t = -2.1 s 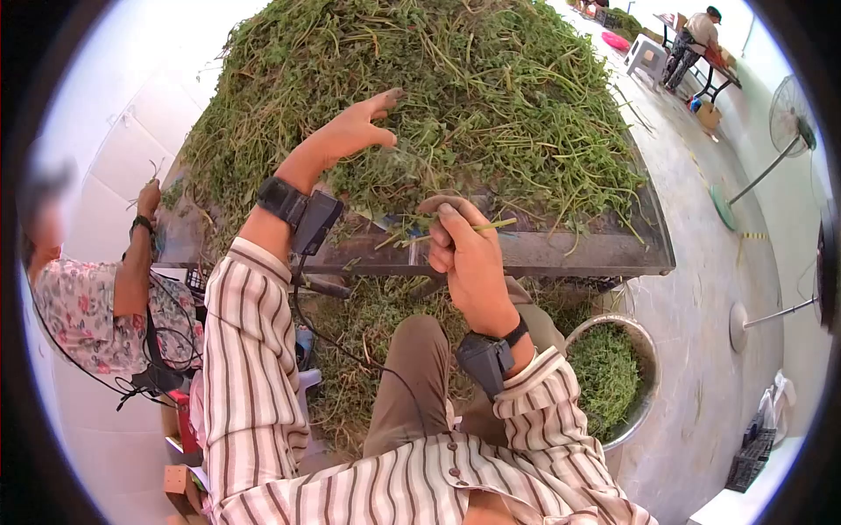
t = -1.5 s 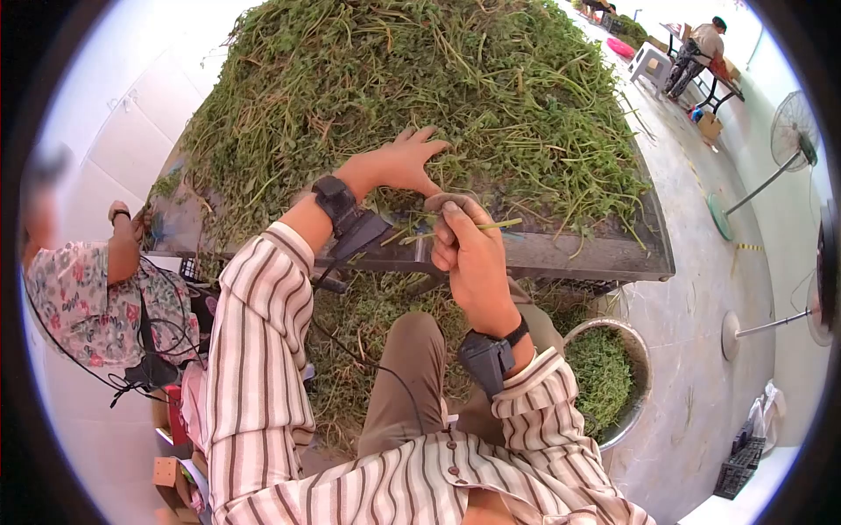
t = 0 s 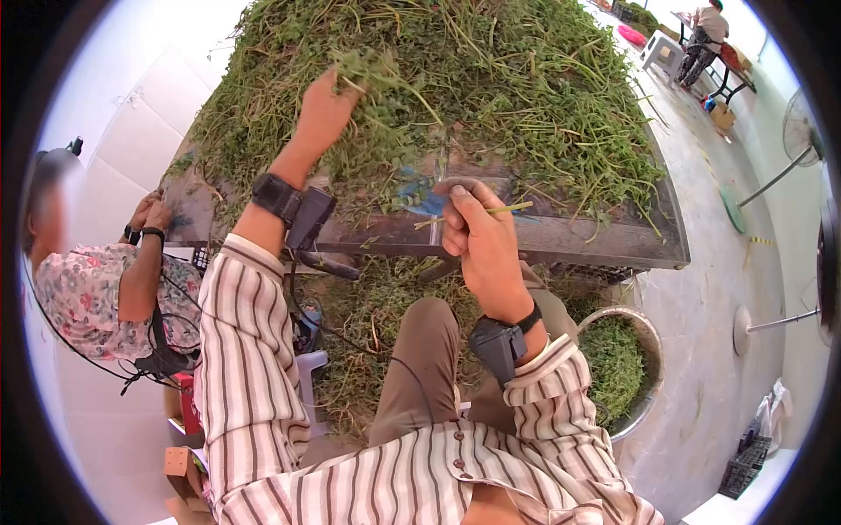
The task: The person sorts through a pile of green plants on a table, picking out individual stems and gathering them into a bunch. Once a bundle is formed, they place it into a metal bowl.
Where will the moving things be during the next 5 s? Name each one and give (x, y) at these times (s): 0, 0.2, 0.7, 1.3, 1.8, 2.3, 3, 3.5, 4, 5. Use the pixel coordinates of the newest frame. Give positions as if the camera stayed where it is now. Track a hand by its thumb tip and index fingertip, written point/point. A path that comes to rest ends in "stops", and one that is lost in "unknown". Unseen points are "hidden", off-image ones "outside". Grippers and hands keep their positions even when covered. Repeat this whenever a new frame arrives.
bunch of stripped green stems: (474, 214) (472, 213) (467, 215) (431, 211) (430, 218) (427, 217) (414, 192) (416, 185) (433, 194) (407, 224)
large clump of leafy greens: (368, 94) (333, 65) (337, 86) (359, 126) (315, 110) (298, 132) (685, 155) hidden hidden hidden
left hand: (363, 86)/(355, 68) (327, 52)/(317, 47) (326, 48)/(319, 55) (362, 67)/(353, 70) (308, 95)/(308, 86) (263, 129)/(260, 98) (723, 169)/(711, 147) (704, 224)/(681, 193) (374, 166)/(380, 155) (372, 217)/(377, 212)
right hand: (461, 190)/(443, 190) (456, 190)/(438, 191) (448, 191)/(432, 192) (407, 190)/(403, 186) (406, 195)/(402, 209) (412, 205)/(409, 205) (407, 195)/(396, 204) (410, 191)/(401, 198) (429, 204)/(416, 217) (409, 218)/(408, 243)

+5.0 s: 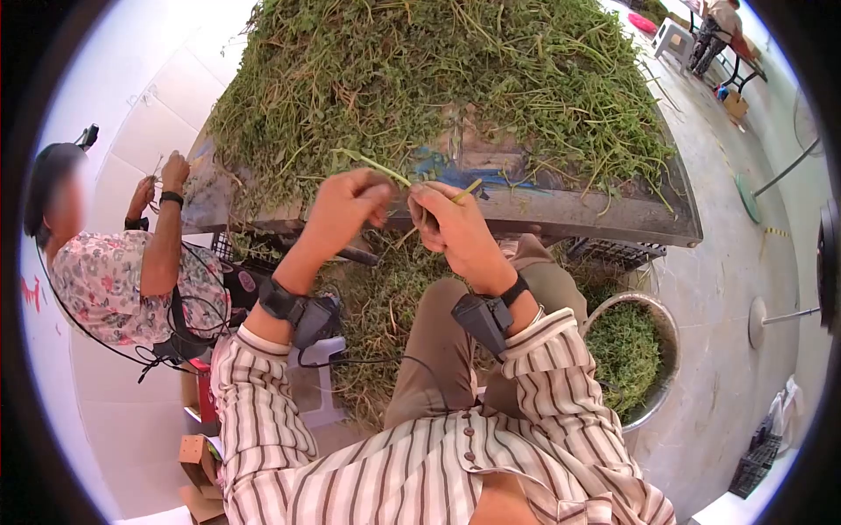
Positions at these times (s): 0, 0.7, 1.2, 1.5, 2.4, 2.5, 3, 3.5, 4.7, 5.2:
bunch of stripped green stems: (420, 194) (416, 194) (444, 189) (454, 184) (445, 187) (443, 188) (442, 184) (444, 184) (448, 180) (450, 178)
leafy green sprigs: hidden hidden hidden hidden hidden hidden hidden hidden (348, 112) (347, 79)
left hand: (387, 190)/(392, 187) (368, 162)/(381, 168) (336, 121)/(349, 127) (423, 145)/(406, 102) (355, 171)/(374, 148) (343, 179)/(363, 156) (318, 167)/(313, 145) (378, 183)/(385, 149) (356, 91)/(356, 97) (350, 76)/(365, 72)
right hand: (422, 188)/(422, 212) (411, 185)/(398, 180) (447, 167)/(430, 191) (462, 162)/(443, 179) (452, 164)/(435, 178) (451, 165)/(435, 180) (453, 166)/(437, 179) (450, 166)/(435, 180) (455, 166)/(439, 178) (458, 159)/(438, 166)

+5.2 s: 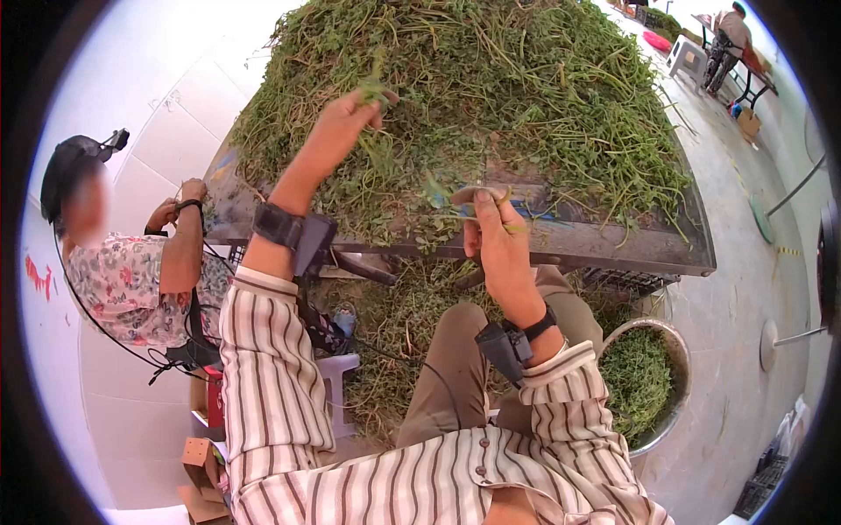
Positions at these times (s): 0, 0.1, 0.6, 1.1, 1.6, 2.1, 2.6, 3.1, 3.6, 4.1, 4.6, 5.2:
bunch of stripped green stems: (476, 210) (477, 210) (497, 211) (501, 210) (491, 218) (476, 219) (482, 215) (499, 210) (503, 203) (498, 206) (492, 209) (504, 202)
leafy green sprigs: (376, 105) (413, 109) (455, 178) (388, 120) (370, 121) (425, 143) (420, 157) (340, 127) hidden hidden hidden hidden
handful of loose leafy scraps: hidden hidden hidden hidden hidden hidden hidden hidden hidden (390, 213) (390, 213) (397, 194)
left hand: (380, 103)/(393, 99) (402, 121)/(411, 116) (428, 173)/(449, 160) (377, 118)/(387, 117) (353, 93)/(381, 96) (414, 115)/(448, 123) (451, 162)/(460, 170) (351, 126)/(357, 126) (408, 183)/(394, 151) (431, 209)/(422, 170) (409, 217)/(399, 171) (381, 181)/(376, 162)
right hand: (484, 192)/(464, 197) (483, 192)/(465, 187) (505, 183)/(482, 177) (520, 184)/(492, 182) (502, 185)/(479, 185) (476, 192)/(465, 195) (484, 190)/(468, 189) (511, 188)/(494, 188) (531, 182)/(518, 178) (525, 181)/(510, 180) (518, 184)/(506, 186) (505, 201)/(499, 209)

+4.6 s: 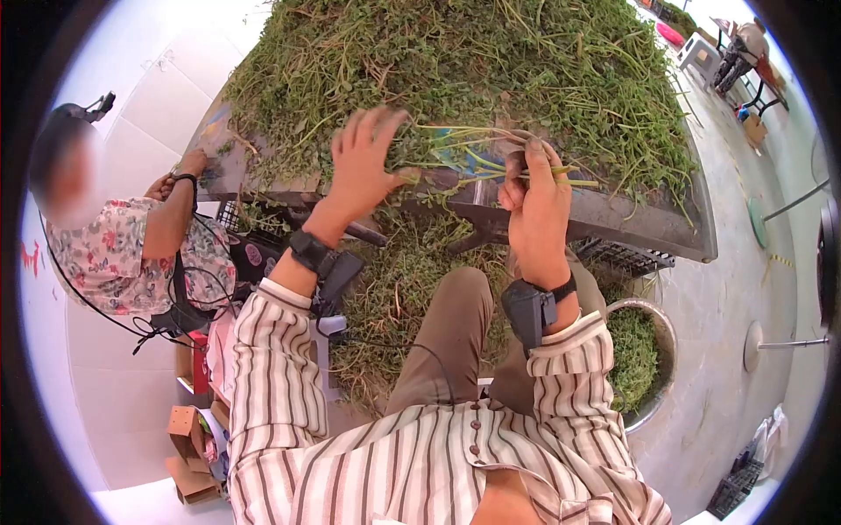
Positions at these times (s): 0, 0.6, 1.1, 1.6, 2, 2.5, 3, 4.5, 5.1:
handful of loose leafy scraps: (388, 160) (401, 145) (662, 85) hidden hidden hidden hidden hidden hidden
left hand: (412, 171)/(405, 121) (383, 132)/(379, 113) (593, 47)/(580, 27) (627, 103)/(627, 60) (351, 93)/(345, 81) (382, 64)/(377, 65) (405, 42)/(398, 28) (432, 20)/outside (434, 15)/outside
right hand: (537, 142)/(523, 143) (520, 159)/(512, 167) (515, 152)/(501, 161) (519, 151)/(510, 162) (526, 154)/(511, 148) (521, 154)/(503, 159) (529, 146)/(505, 159) (540, 149)/(523, 160) (536, 150)/(517, 161)

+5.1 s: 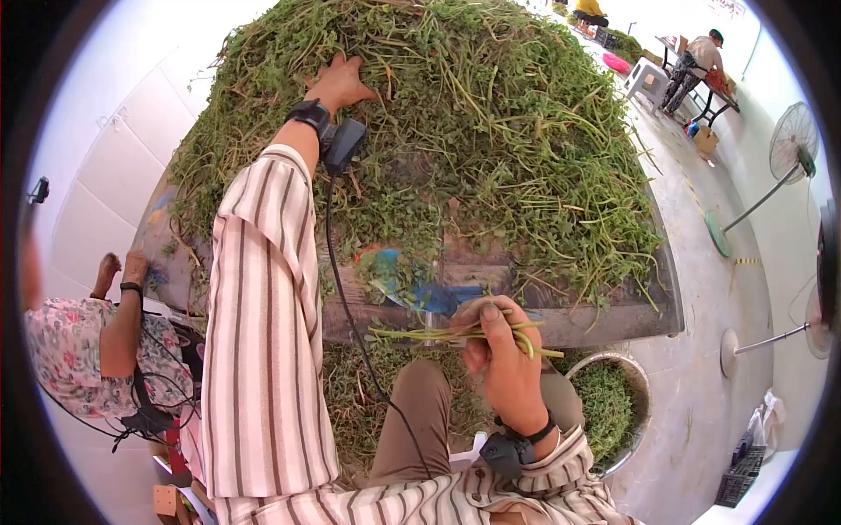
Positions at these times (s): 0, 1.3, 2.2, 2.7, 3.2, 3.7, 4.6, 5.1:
bunch of stripped green stems: (469, 336) (441, 344) (447, 342) (442, 344) (470, 338) (477, 339) (452, 341) (457, 347)
cluster of long brownish-green stalks: (368, 79) (373, 207) (398, 248) stops
tangle of pale green stalks: hidden hidden hidden hidden hidden (337, 77) (322, 78) (337, 126)
left hand: (374, 95)/(358, 62) (375, 233)/(375, 214) (306, 89)/(293, 84) (366, 69)/(326, 93) (347, 73)/(321, 82) (329, 85)/(319, 88) (316, 86)/(305, 91) (329, 156)/(321, 154)
right hand: (491, 308)/(470, 319) (471, 311)/(445, 328) (469, 309)/(445, 327) (458, 312)/(436, 327) (483, 307)/(461, 320) (488, 312)/(467, 324) (471, 309)/(447, 328) (482, 313)/(457, 330)

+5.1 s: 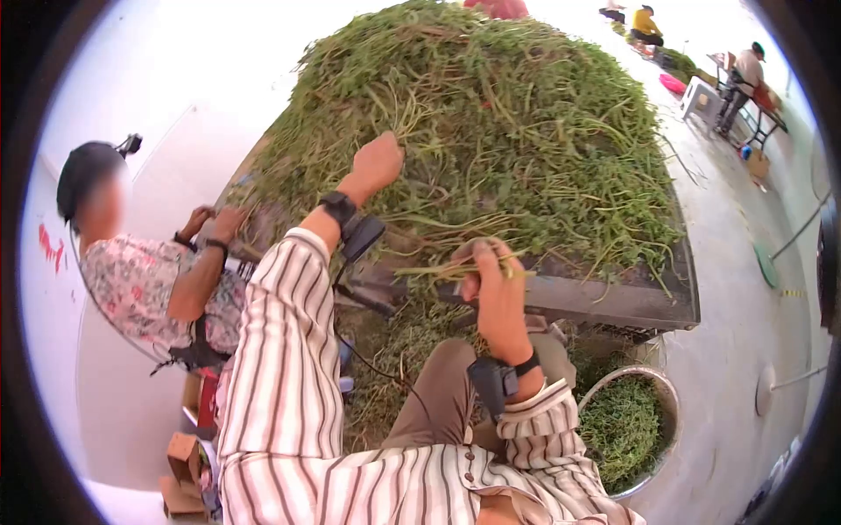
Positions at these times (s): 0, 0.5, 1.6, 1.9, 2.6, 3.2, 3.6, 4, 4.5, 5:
tangle of pale green stalks: (399, 121) (418, 145) (443, 183) (447, 178) (447, 178) (447, 178) (447, 178) hidden hidden hidden
thick forked stem: hidden hidden (393, 116) (393, 116) (392, 115) (364, 138) (372, 142) (433, 159) (472, 186) (447, 185)
left hand: (395, 147)/(389, 146) (401, 179)/(393, 169) (431, 237)/(431, 188) (428, 226)/(431, 180) (388, 114)/(382, 123) (358, 133)/(369, 132) (381, 164)/(393, 167) (434, 216)/(438, 213) (440, 263)/(451, 250) (437, 228)/(440, 208)
right hand: (485, 243)/(467, 257) (495, 245)/(478, 256) (496, 242)/(481, 254) (496, 243)/(481, 256) (493, 245)/(477, 254) (487, 247)/(471, 259) (476, 249)/(461, 261) (483, 244)/(472, 247) (470, 239)/(466, 239) (458, 247)/(453, 243)

